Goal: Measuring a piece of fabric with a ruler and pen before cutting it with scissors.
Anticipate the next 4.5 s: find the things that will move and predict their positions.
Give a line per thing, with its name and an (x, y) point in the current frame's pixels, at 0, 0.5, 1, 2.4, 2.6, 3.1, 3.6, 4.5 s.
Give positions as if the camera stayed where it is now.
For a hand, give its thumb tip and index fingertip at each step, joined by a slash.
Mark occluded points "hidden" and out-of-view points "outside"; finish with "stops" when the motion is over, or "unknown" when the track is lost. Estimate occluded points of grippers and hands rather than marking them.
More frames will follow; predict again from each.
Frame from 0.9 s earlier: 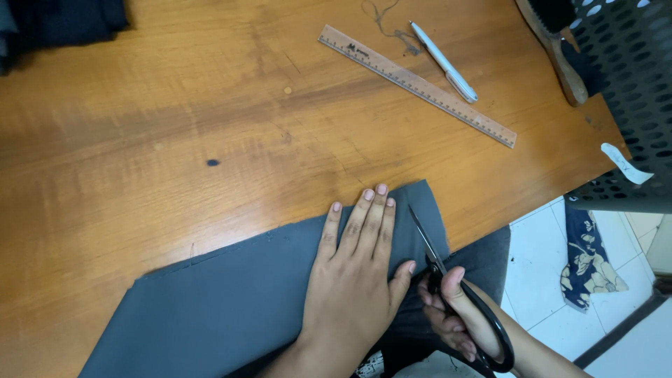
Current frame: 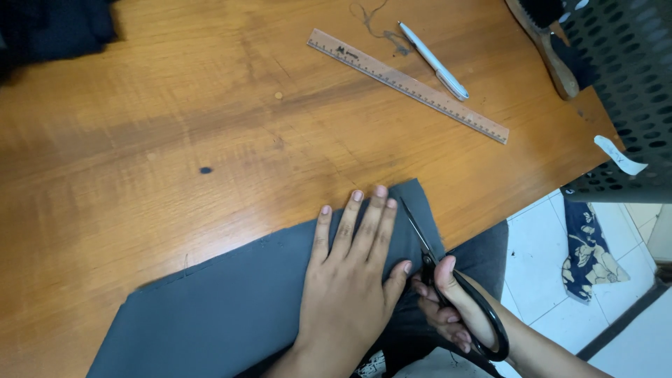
black-handled scissors: (441, 277) (440, 276) (439, 274) (440, 288) (438, 287) (437, 284) (435, 279) (456, 271)
long grey fabric piece: (255, 296) (255, 297) (255, 296) (255, 314) (256, 314) (255, 314) (256, 314) (252, 332)
left hand: (412, 262)/(393, 198) (411, 262)/(395, 203) (412, 264)/(399, 203) (412, 289)/(396, 228) (411, 288)/(397, 228) (408, 287)/(394, 229) (410, 290)/(396, 229) (408, 303)/(390, 237)
right hand: (450, 256)/(423, 300) (449, 255)/(422, 300) (450, 253)/(416, 300) (440, 275)/(443, 320) (443, 276)/(422, 312) (436, 273)/(426, 307) (437, 265)/(420, 301) (452, 251)/(442, 294)

